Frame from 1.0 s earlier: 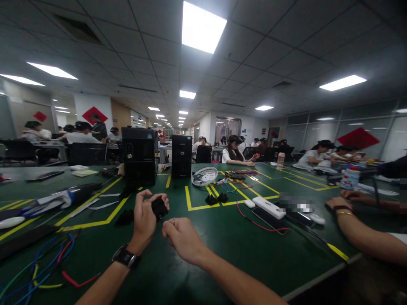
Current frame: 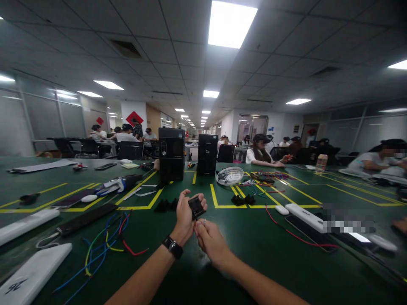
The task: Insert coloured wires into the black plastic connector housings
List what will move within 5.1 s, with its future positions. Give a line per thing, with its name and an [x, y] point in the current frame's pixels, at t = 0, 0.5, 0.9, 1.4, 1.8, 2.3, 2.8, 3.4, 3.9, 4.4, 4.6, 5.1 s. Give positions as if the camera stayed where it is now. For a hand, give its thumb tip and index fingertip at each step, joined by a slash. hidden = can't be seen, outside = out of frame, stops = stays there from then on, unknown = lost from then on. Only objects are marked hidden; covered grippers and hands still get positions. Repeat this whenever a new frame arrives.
short blue wire: hidden hidden hidden [195, 222] [195, 222] hidden hidden [209, 264] [208, 263] [198, 231] [194, 221] [197, 223]
left hand: [195, 197]/[190, 192] [195, 198]/[192, 194] [195, 199]/[191, 195] [195, 198]/[192, 195] [192, 199]/[192, 199] [190, 199]/[186, 193] [192, 197]/[186, 191] [190, 196]/[186, 192] [190, 197]/[185, 193] [187, 197]/[179, 192] [188, 197]/[181, 192] [193, 195]/[187, 190]

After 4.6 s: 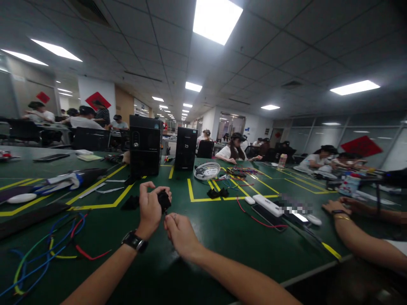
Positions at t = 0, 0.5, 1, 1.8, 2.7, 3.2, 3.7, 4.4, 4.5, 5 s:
black plastic connector housing: [164, 200] [167, 201] [164, 201] [165, 202] [165, 203] [165, 204] [167, 205] [167, 208] [166, 208] [167, 205]
short blue wire: [167, 216] [169, 218] [177, 255] [181, 255] [170, 216] hidden hidden hidden hidden hidden
right hand: [166, 217]/[165, 231] [168, 218]/[170, 230] [166, 218]/[167, 229] [169, 219]/[166, 233] [171, 219]/[172, 224] [171, 218]/[172, 223] [172, 218]/[173, 225] [171, 218]/[172, 223] [170, 220]/[170, 225] [169, 220]/[168, 226]

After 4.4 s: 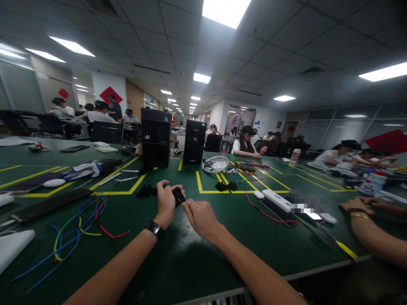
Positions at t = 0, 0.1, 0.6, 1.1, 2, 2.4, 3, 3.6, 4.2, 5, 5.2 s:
black plastic connector housing: [178, 197] [177, 196] [178, 194] [175, 192] [177, 191] [177, 190] [175, 200] [182, 209] stops
short blue wire: hidden hidden hidden hidden hidden hidden [192, 200] [190, 211] [202, 223] stops
left hand: [173, 187]/[168, 182] [173, 187]/[168, 183] [173, 184]/[168, 179] [172, 183]/[167, 179] [174, 182]/[167, 177] [174, 183]/[167, 175] [173, 185]/[171, 182] [179, 185]/[184, 191] [184, 186]/[189, 190] [183, 187]/[186, 187] [190, 191]/[193, 186]
right hand: [183, 206]/[183, 211] [181, 208]/[181, 212] [181, 208]/[180, 213] [180, 207]/[178, 215] [182, 206]/[179, 215] [179, 208]/[178, 214] [183, 207]/[183, 203] [180, 218]/[180, 199] [194, 193]/[191, 197] [195, 192]/[194, 197] [196, 191]/[196, 197]

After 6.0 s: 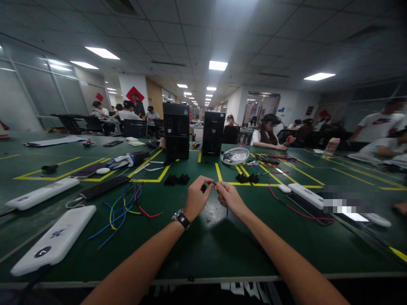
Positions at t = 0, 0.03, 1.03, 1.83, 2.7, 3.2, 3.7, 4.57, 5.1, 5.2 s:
black plastic connector housing: [204, 188] [204, 188] hidden [202, 180] [196, 181] stops
black plastic connector housing: [241, 178] [241, 178] [241, 178] [241, 178] [241, 178] [241, 178] [233, 180] [214, 184] stops
short blue wire: [227, 212] [227, 212] hidden [220, 189] [213, 211] [153, 206] [148, 203] stops
long red wire: [295, 211] [295, 211] [295, 211] [295, 211] [295, 211] [295, 211] [307, 216] [266, 206] [255, 207] [255, 207]
left hand: [212, 184]/[214, 183] [212, 184]/[214, 183] [212, 190]/[210, 190] [210, 169]/[210, 171] [197, 168]/[201, 164] [212, 167]/[212, 161] unknown
right hand: [217, 184]/[216, 189] [217, 184]/[216, 189] [215, 189]/[212, 192] [219, 188]/[216, 191] [198, 194]/[195, 198] [192, 186]/[191, 188] [269, 188]/[271, 187] [228, 190]/[223, 196] [223, 195]/[220, 201] [223, 195]/[221, 203]

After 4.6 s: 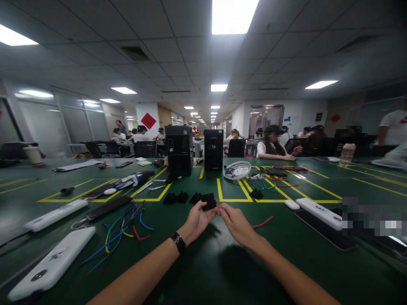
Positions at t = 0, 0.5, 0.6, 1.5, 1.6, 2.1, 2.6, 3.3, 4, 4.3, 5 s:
black plastic connector housing: [209, 202] [208, 202] [208, 202] [208, 202] [207, 202] [208, 203] [206, 203] [205, 202] [197, 199] stops
long red wire: [256, 226] [245, 227] [245, 227] [246, 228] [246, 229] [245, 229] [245, 230] [240, 231] [230, 222] [225, 223] [226, 222]
left hand: [208, 202]/[212, 199] [206, 200]/[211, 197] [206, 200]/[210, 197] [212, 208]/[206, 194] [212, 208]/[204, 192] [212, 209]/[207, 194] [211, 205]/[206, 193] [210, 205]/[206, 193] [192, 188]/[195, 184] [193, 189]/[193, 185] [193, 191]/[192, 189]
right hand: [220, 208]/[217, 214] [217, 213]/[214, 221] [216, 214]/[215, 222] [215, 214]/[215, 225] [215, 214]/[214, 225] [213, 218]/[211, 228] [212, 217]/[211, 226] [211, 217]/[208, 226] [200, 205]/[202, 216] [201, 208]/[201, 218] [201, 211]/[199, 221]

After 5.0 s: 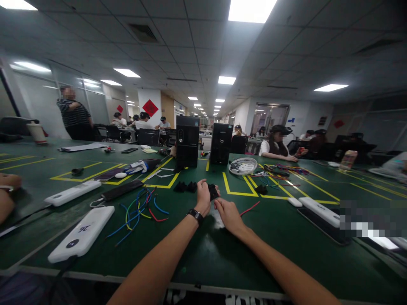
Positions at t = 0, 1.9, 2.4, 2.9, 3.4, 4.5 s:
black plastic connector housing: [212, 191] [222, 198] [214, 189] stops
long red wire: [245, 212] [255, 206] [254, 191] [253, 199] [276, 214] [379, 274]
bunch of coloured wires: [135, 210] [135, 210] [135, 210] [141, 215] [153, 210] hidden
left hand: [207, 182]/[205, 180] [220, 180]/[220, 183] [158, 178]/[152, 173] [163, 198]/[157, 190] [150, 214]/[160, 199] unknown
right hand: [216, 201]/[213, 210] [221, 201]/[222, 197] [212, 187]/[214, 183] [223, 194]/[223, 189] [241, 203]/[240, 202] [300, 211]/[296, 213]

